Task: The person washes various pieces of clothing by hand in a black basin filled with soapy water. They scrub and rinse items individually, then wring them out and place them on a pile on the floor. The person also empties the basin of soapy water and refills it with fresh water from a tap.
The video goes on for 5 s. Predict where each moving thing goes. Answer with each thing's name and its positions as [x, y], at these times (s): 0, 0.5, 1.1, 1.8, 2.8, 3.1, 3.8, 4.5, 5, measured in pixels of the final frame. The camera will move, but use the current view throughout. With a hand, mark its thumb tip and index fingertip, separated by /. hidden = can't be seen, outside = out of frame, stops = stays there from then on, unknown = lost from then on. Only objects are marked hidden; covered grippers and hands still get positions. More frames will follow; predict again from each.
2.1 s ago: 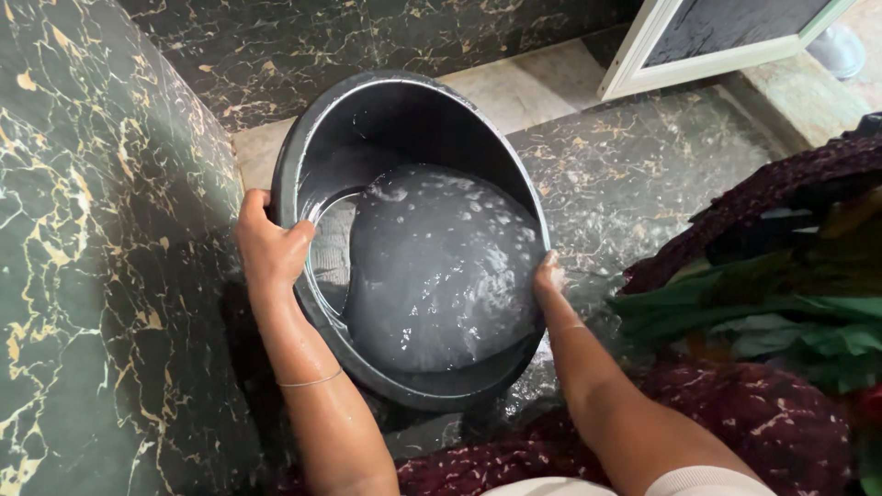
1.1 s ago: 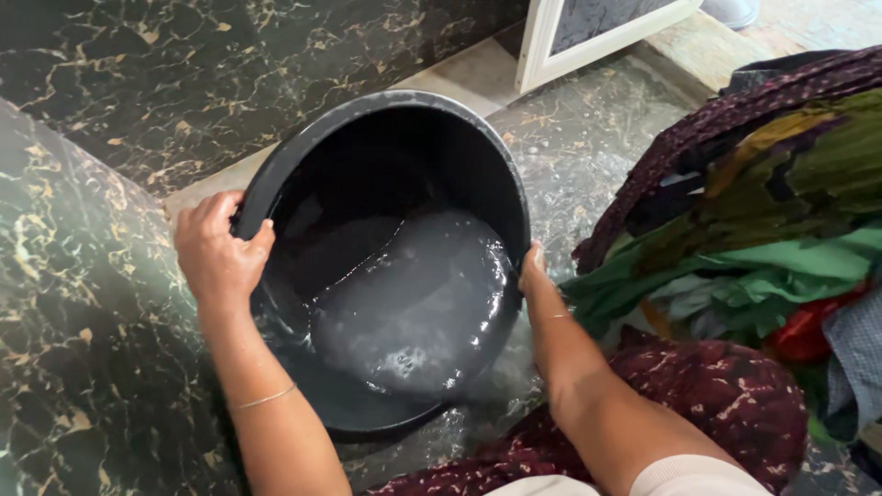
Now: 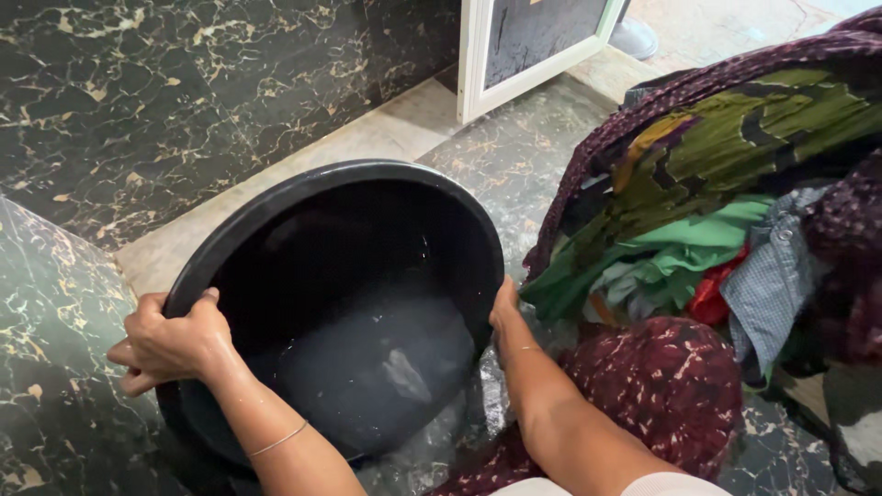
black plastic basin: [331, 314] [329, 329] [324, 333] [299, 221] [300, 267] [320, 315] [284, 278] [247, 325] [252, 336]
left hand: [215, 297]/[179, 304] [208, 305]/[175, 317] [202, 308]/[172, 324] [106, 305]/[123, 342] [79, 349]/[98, 380] [175, 315]/[148, 347] [159, 352]/[134, 379] [174, 362]/[123, 394] outside
right hand: [498, 268]/[482, 267] [499, 263]/[483, 267] [483, 196]/[482, 223] [531, 188]/[517, 203] [547, 188]/[529, 199] [498, 176]/[483, 178] [460, 249]/[471, 248] [411, 284]/[415, 255] [419, 279]/[426, 254]

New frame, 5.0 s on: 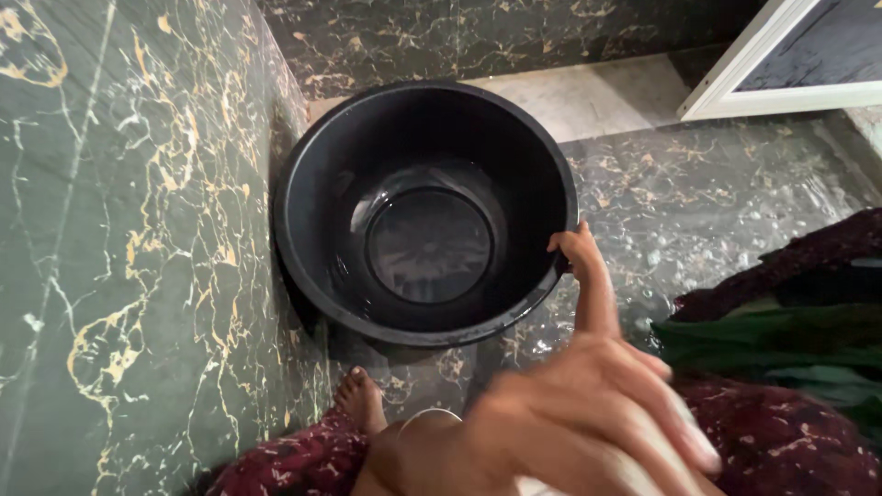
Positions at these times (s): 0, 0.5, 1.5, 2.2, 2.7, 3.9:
black plastic basin: [426, 214] [378, 215] stops
maroon speckled cloth: [792, 258] [792, 258] [792, 258] outside hidden [588, 288]
left hand: outside outside outside outside outside/[865, 258] [709, 320]/[705, 183]
right hand: [551, 244]/[567, 224] [642, 215]/[659, 192] outside outside unknown

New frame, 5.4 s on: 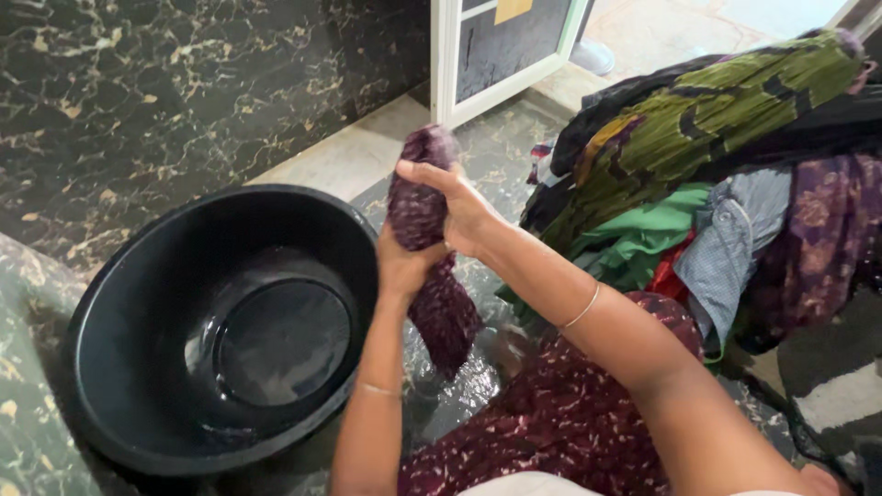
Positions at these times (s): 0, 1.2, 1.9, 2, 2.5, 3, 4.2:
maroon speckled cloth: [430, 248] [422, 228] [444, 321] [464, 343] [469, 341] [446, 361] [373, 287]
left hand: [450, 243]/[419, 203] [447, 213]/[434, 215] [459, 286]/[448, 266] [463, 306]/[473, 291] [491, 309]/[486, 289] [465, 306]/[430, 303] [289, 252]/[307, 252]
right hand: [412, 170]/[406, 167] [402, 155]/[415, 133] [459, 205]/[426, 180] [486, 221]/[433, 190] [438, 247]/[441, 229] [422, 270]/[433, 258] [472, 269]/[414, 290]

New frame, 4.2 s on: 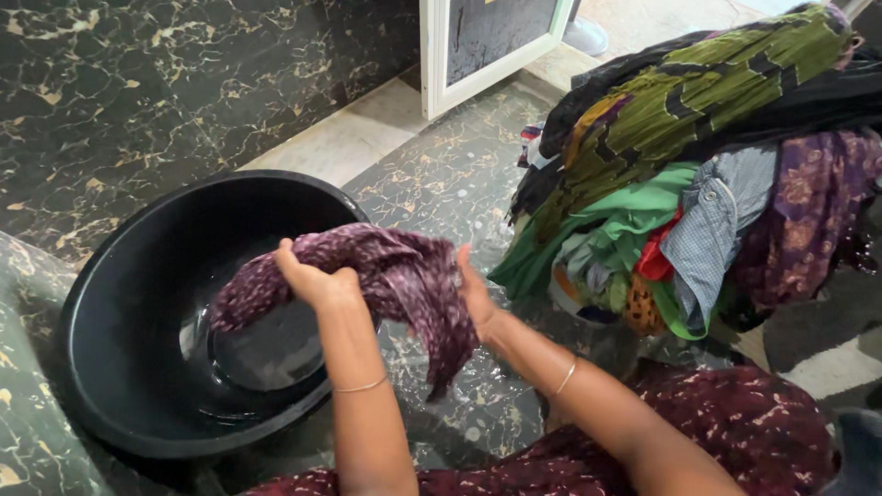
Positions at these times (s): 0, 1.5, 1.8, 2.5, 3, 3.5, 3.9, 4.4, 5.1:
maroon speckled cloth: [365, 273] [505, 293] [395, 248] [362, 263] [361, 262] [441, 253] [502, 305] [495, 269] [414, 316]
left hand: [283, 240]/[301, 240] [506, 296]/[490, 264] [414, 248]/[406, 236] [346, 244]/[354, 247] [340, 244]/[342, 247] [450, 269]/[412, 244] [505, 311]/[488, 283] [476, 286]/[455, 232] [404, 266]/[435, 253]
right hand: [461, 253]/[406, 275] [450, 267]/[431, 259] [468, 237]/[422, 219] [440, 232]/[408, 235] [454, 204]/[413, 211] [429, 252]/[420, 259] [419, 262]/[414, 256] [468, 197]/[485, 166] [423, 342]/[394, 304]

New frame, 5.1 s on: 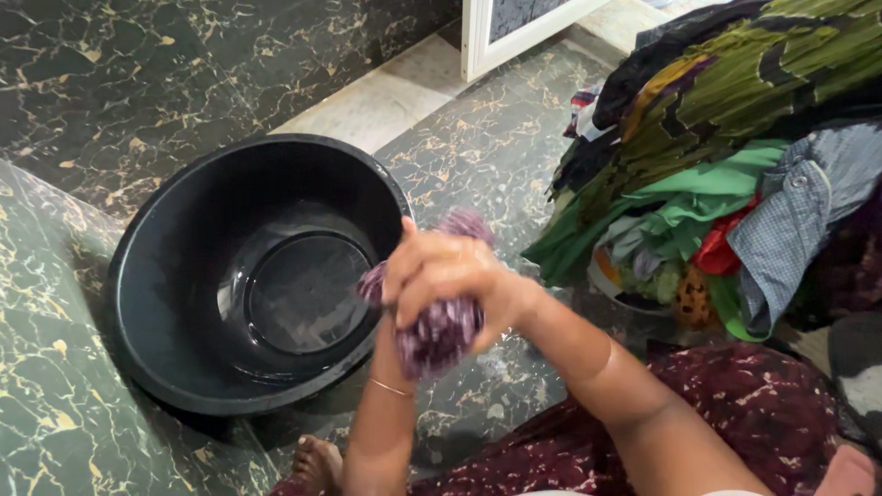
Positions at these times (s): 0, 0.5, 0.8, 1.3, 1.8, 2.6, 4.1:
maroon speckled cloth: [436, 303] [447, 223] [522, 274] [486, 289] [483, 296] [279, 336] [279, 336]
olive green patterned cloth: [737, 90] [737, 90] [737, 90] [737, 90] [737, 90] [737, 90] outside
left hand: [426, 251]/[460, 235] [448, 247]/[418, 201] [575, 308]/[590, 279] [565, 315]/[580, 299] [558, 304]/[570, 292] [447, 298]/[422, 248] [647, 308]/[634, 253]
right hand: [446, 349]/[414, 305] [467, 192]/[463, 180] [446, 215]/[449, 222] [431, 250]/[452, 242] [447, 264]/[453, 260] [444, 123]/[438, 91] outside

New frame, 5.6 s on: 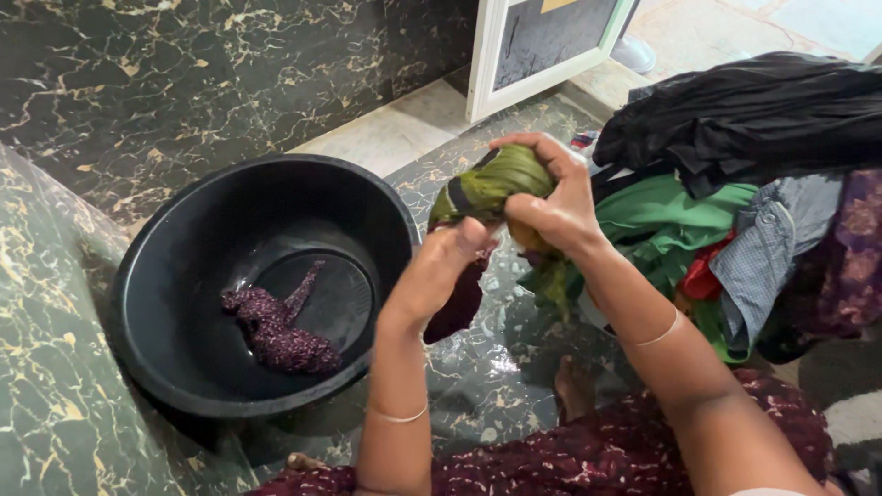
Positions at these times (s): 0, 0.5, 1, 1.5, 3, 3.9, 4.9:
olive green patterned cloth: [496, 207] [523, 205] [440, 250] [505, 310] [511, 332] [462, 332] [300, 274]
left hand: [464, 226]/[495, 231] [562, 303]/[492, 183] [482, 275]/[482, 246] [540, 342]/[557, 339] [533, 350]/[561, 328] [483, 288]/[468, 283] [298, 242]/[261, 269]
right hand: [516, 201]/[502, 146] [568, 156]/[543, 111] [525, 187]/[482, 143] [559, 274]/[507, 203] [573, 283]/[549, 247] [445, 263]/[461, 248] [453, 251]/[420, 255]

